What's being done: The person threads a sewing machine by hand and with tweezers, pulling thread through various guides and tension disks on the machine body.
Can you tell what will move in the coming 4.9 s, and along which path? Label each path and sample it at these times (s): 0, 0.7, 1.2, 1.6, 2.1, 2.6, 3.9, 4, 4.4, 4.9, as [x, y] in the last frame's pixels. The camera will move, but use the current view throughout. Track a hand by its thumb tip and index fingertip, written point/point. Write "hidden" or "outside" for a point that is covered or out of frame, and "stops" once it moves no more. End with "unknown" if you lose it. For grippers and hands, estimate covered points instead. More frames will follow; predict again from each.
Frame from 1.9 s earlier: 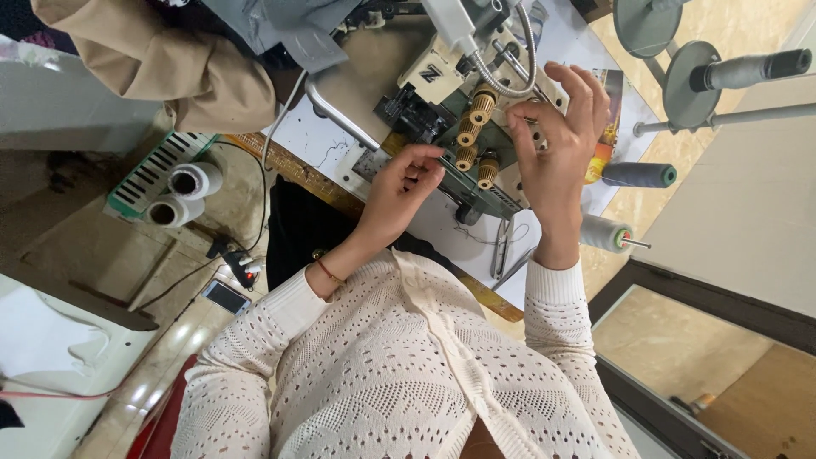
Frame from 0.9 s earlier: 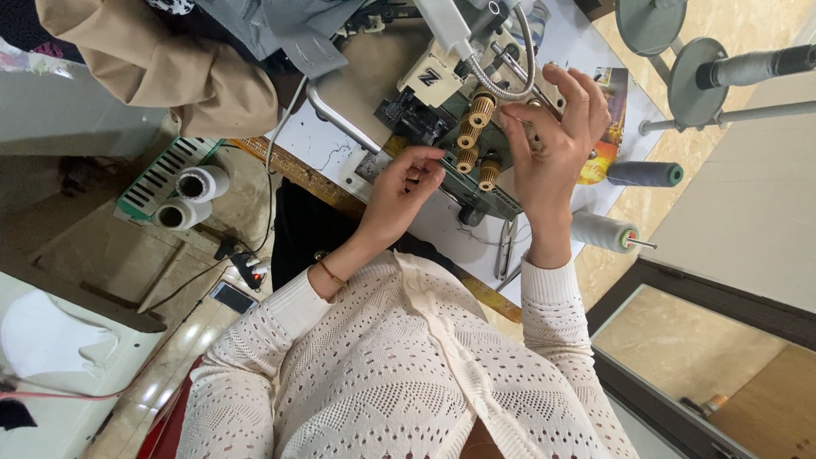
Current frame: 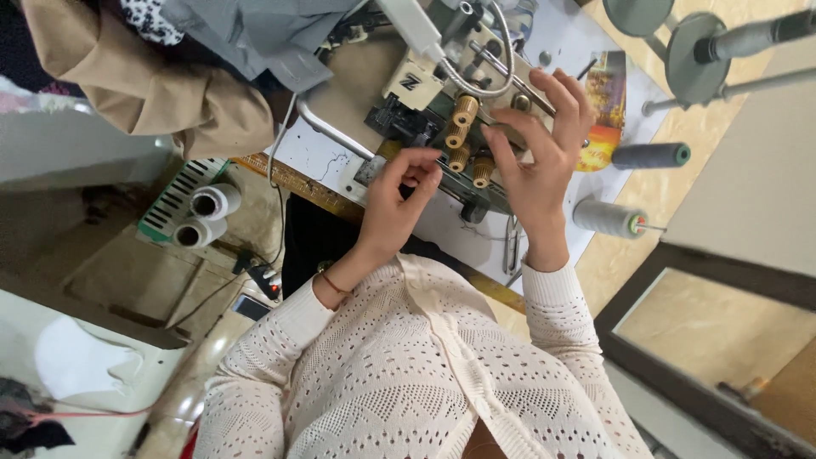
metal tweezers: [515, 277] [543, 260] [564, 268] [539, 248] [502, 201] [490, 200] [463, 194] [465, 202] [481, 271] [559, 305]
thin sewing thread: [445, 157] [494, 180] hidden hidden hidden hidden hidden hidden [449, 227] [454, 179]
left hand: [438, 176]/[441, 156] [484, 189]/[492, 178] outside [466, 439]/[446, 443] [477, 327]/[479, 332] [441, 203]/[446, 205] [234, 374]/[234, 379] [237, 364]/[236, 367] [373, 220]/[381, 211] [447, 188]/[453, 185]
right hand: [486, 119]/[494, 119] [540, 260]/[550, 261] [566, 269]/[565, 260] [531, 232]/[521, 231] [489, 194]/[499, 185] [482, 206]/[512, 176] [467, 212]/[465, 204] [468, 222]/[470, 215] [466, 260]/[465, 259] [545, 300]/[491, 286]

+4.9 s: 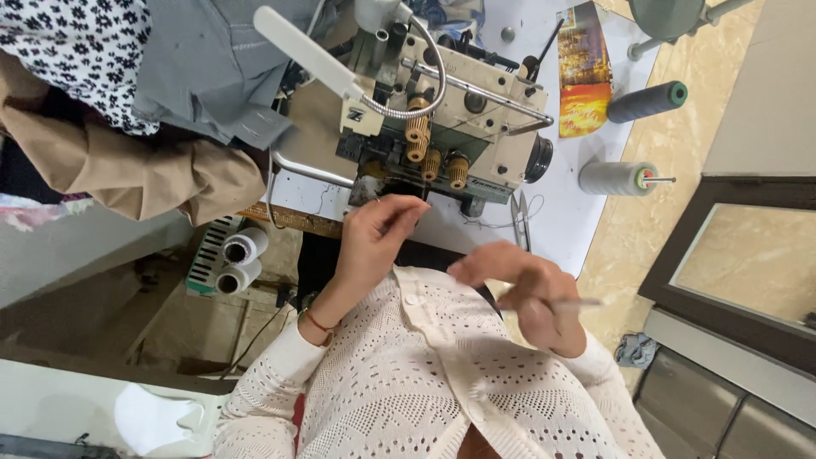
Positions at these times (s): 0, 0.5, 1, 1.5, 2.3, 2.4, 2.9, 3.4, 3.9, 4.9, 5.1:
metal tweezers: [551, 303] [526, 212] [506, 141] [526, 142] [564, 116] [564, 116] [573, 115] [557, 125] [568, 224] [501, 217] [497, 217]
thin sewing thread: [426, 195] [416, 188] [465, 181] [467, 138] [490, 98] [490, 100] [497, 103] [499, 103] [450, 110] [448, 161] [441, 158]
left hand: [421, 206]/[427, 202] [406, 200]/[415, 199] [458, 191]/[464, 192] [444, 139]/[445, 140] [457, 97]/[446, 111] [453, 101]/[444, 116] [472, 102]/[454, 116] [470, 118]/[456, 125] [462, 117]/[434, 109] [436, 155]/[432, 155] [427, 150]/[425, 152]
right hand: [523, 308]/[476, 298] [478, 261]/[448, 250] [487, 144]/[484, 131] [495, 139]/[502, 148] [531, 119]/[539, 129] [534, 119]/[540, 129] [547, 97]/[561, 131] [528, 105]/[533, 117] [628, 233]/[590, 211] [490, 202]/[494, 206] [487, 202]/[492, 204]

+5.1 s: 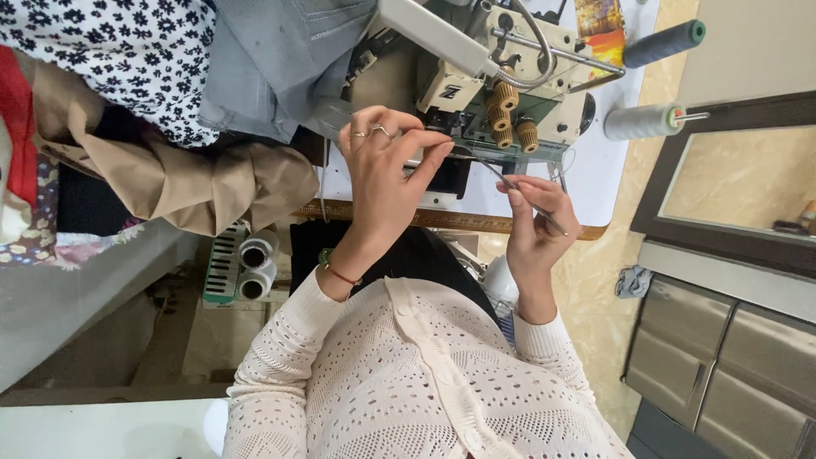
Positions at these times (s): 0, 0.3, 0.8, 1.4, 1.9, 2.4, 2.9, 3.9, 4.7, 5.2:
metal tweezers: [525, 199] [526, 196] [525, 189] [513, 212] [515, 207] [515, 206] [510, 205] [504, 158] [514, 138] [527, 141]
thin sewing thread: [462, 148] [457, 144] [447, 137] [472, 155] [464, 153] [459, 145] [462, 144] [443, 139] [445, 144] [445, 146]
left hand: [449, 142]/[445, 144] [448, 140]/[441, 146] [435, 135]/[434, 137] [465, 150]/[468, 156] [458, 149]/[458, 150] [450, 140]/[448, 147] [459, 139]/[455, 149] [431, 142]/[428, 136] [432, 149]/[431, 142] [433, 152]/[431, 145]
right hand: [513, 185]/[518, 187] [515, 184]/[520, 186] [518, 183]/[523, 182] [495, 204]/[506, 204] [506, 201]/[512, 201] [505, 200]/[513, 200] [495, 194]/[504, 196] [496, 135]/[493, 141] [503, 123]/[504, 126] [514, 121]/[513, 127]

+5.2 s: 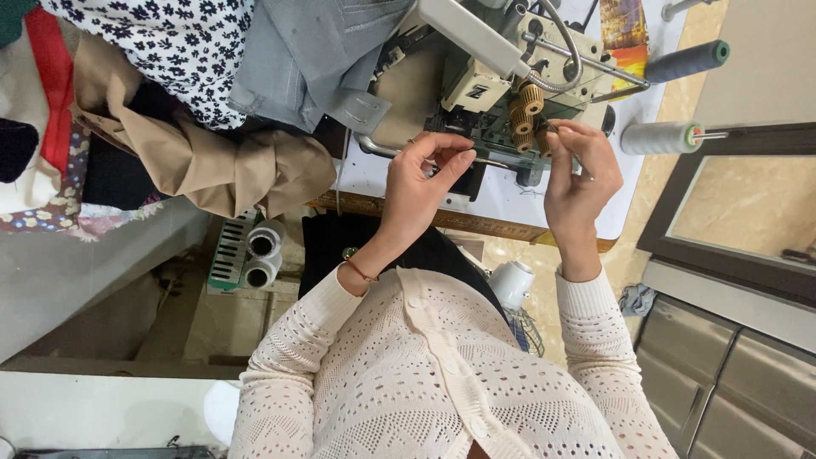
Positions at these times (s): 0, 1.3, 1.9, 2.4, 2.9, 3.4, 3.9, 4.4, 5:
metal tweezers: [566, 149] [576, 136] [577, 138] [575, 137] [580, 129] [587, 127] [586, 119] [587, 112] [586, 112]
thin sewing thread: [483, 149] [510, 111] [513, 108] [509, 109] stops
left hand: [473, 154]/[471, 147] [504, 139]/[495, 101] [495, 139]/[493, 102] [483, 139]/[485, 105] [480, 141]/[484, 108] [480, 139]/[486, 109] stops
right hand: [554, 129]/[553, 135] [562, 122]/[566, 122] [561, 122]/[564, 126] [558, 122]/[559, 129] [558, 113]/[563, 122] [567, 114]/[571, 121] [569, 105]/[574, 116] [564, 97]/[572, 107] [562, 101]/[570, 109]

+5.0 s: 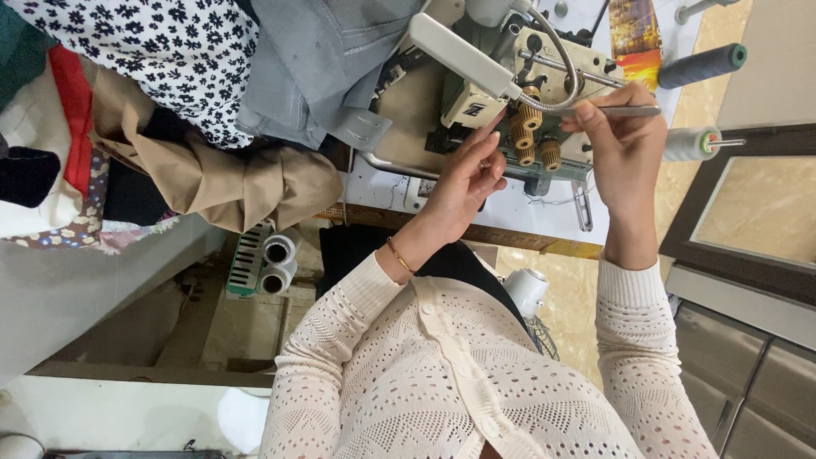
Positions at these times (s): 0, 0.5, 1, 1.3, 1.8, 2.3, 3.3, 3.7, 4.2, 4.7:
metal tweezers: [606, 112] [604, 113] [595, 120] [589, 124] [584, 124] [592, 119] [596, 113] stops
left hand: [496, 138]/[508, 111] [496, 138]/[507, 111] [500, 123]/[480, 146] [496, 123]/[490, 136] [493, 121]/[488, 138] [492, 121]/[488, 136] [493, 120]/[490, 138] [493, 117]/[475, 152] stops
right hand: [580, 102]/[588, 110] [579, 101]/[586, 109] [567, 112]/[580, 119] [561, 119]/[573, 120] [555, 118]/[567, 116] [566, 108]/[573, 113] [569, 100]/[577, 109] stops

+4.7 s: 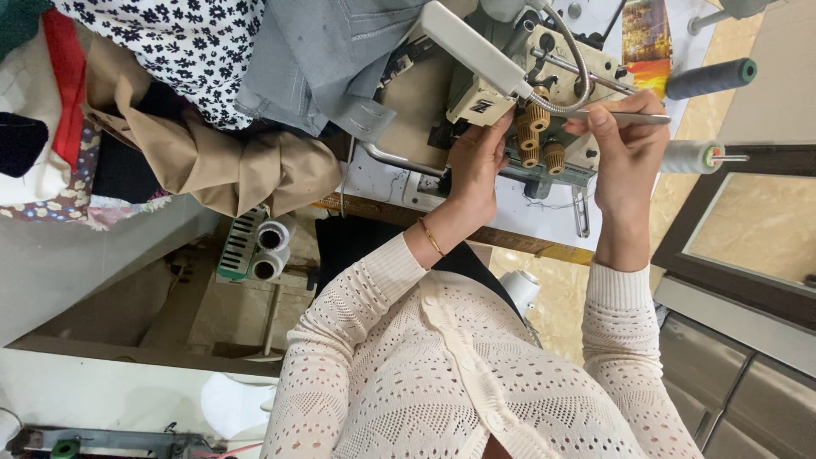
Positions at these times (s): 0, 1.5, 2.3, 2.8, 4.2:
metal tweezers: [615, 117] [600, 114] [504, 182] [523, 197] [519, 163]
thin sewing thread: [527, 112] [518, 105] [493, 177] [499, 175] [496, 133]
cream hinged machine cover with Z label: [483, 105] [483, 105] [483, 105] [455, 101] [450, 82]
left hand: [510, 115]/[491, 147] [506, 101]/[510, 117] [491, 190]/[490, 190] [464, 105]/[444, 75] [492, 129]/[492, 121]
right hand: [593, 105]/[602, 112] [578, 101]/[586, 106] [496, 173]/[488, 164] [504, 175]/[497, 168] [506, 141]/[500, 130]

